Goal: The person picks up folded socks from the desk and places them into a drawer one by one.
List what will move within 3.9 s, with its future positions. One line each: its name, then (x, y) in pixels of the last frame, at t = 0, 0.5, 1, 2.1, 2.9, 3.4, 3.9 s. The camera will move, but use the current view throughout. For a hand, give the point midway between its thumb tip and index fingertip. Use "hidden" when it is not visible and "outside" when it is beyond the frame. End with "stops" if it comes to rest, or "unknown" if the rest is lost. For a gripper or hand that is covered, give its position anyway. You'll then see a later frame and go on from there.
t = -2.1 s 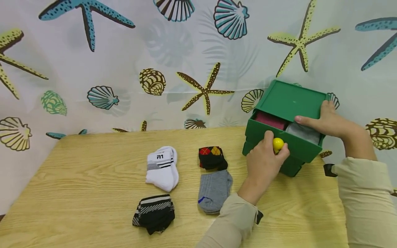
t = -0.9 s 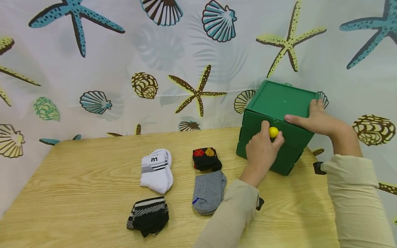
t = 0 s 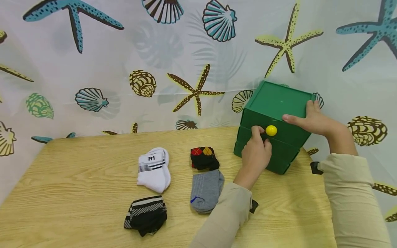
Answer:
green drawer with yellow knob: (274, 148) (269, 145) (268, 146) (264, 150) (264, 156) (262, 160) (261, 165)
left hand: (248, 134) (249, 142) (249, 142) (247, 149) (244, 158) (242, 165) (239, 174)

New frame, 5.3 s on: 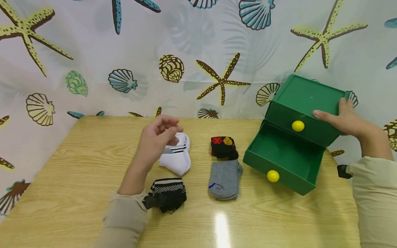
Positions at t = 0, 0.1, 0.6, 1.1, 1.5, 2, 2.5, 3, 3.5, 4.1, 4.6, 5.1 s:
white socks with black stripes: (176, 155) (176, 155) (176, 155) (180, 157) (174, 151) (171, 147) (168, 141) (166, 137) (164, 137) (161, 134) (166, 134) (162, 133)
left hand: (171, 125) (162, 124) (162, 143) (168, 149) (165, 143) (162, 137) (159, 134) (158, 130) (156, 131) (155, 130) (157, 128) (156, 124)

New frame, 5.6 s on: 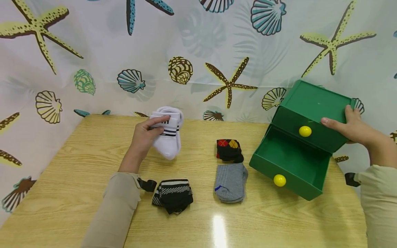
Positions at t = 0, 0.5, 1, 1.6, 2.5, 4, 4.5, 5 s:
white socks with black stripes: (167, 132) (182, 129) (231, 130) (282, 144) (299, 160) (306, 163) stops
left hand: (161, 123) (172, 116) (219, 113) (265, 127) (282, 143) (285, 146) (291, 148) (285, 145)

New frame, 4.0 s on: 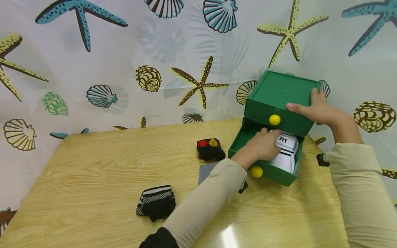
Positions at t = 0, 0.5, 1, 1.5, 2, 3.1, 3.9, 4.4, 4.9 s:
black socks with red and yellow diamonds: (210, 149) (210, 149) (210, 149) (210, 149) (210, 149) (211, 149) (211, 144) (210, 133) (220, 129)
left hand: (261, 138) (266, 139) (260, 137) (261, 139) (260, 135) (195, 142) (198, 139) (196, 128) (205, 124)

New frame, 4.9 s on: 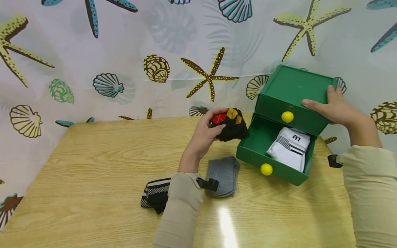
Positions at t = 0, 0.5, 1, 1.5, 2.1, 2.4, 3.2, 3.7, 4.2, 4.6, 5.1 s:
black socks with red and yellow diamonds: (230, 125) (254, 131) (264, 141) (263, 142) (262, 145) (262, 145) (268, 152) hidden hidden hidden (258, 144)
left hand: (214, 119) (236, 125) (247, 132) (243, 137) (241, 139) (242, 137) (251, 141) (265, 143) (264, 144) (262, 139) (250, 150)

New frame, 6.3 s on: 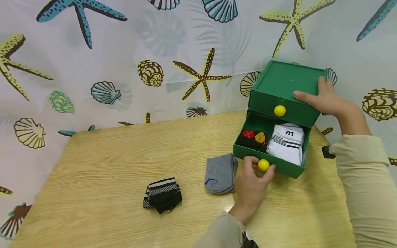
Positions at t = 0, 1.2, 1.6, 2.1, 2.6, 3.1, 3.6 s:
green drawer with yellow knob: (272, 151) (272, 147) (272, 144) (274, 140) (275, 137) (276, 133) (278, 128)
white socks with black stripes: (286, 143) (286, 138) (287, 136) (288, 133) (289, 130) (290, 125) hidden
black socks with red and yellow diamonds: (252, 140) (254, 134) (256, 131) (258, 125) (260, 120) hidden hidden
left hand: (249, 159) (250, 153) (250, 149) (252, 144) (253, 138) (256, 131) (257, 126)

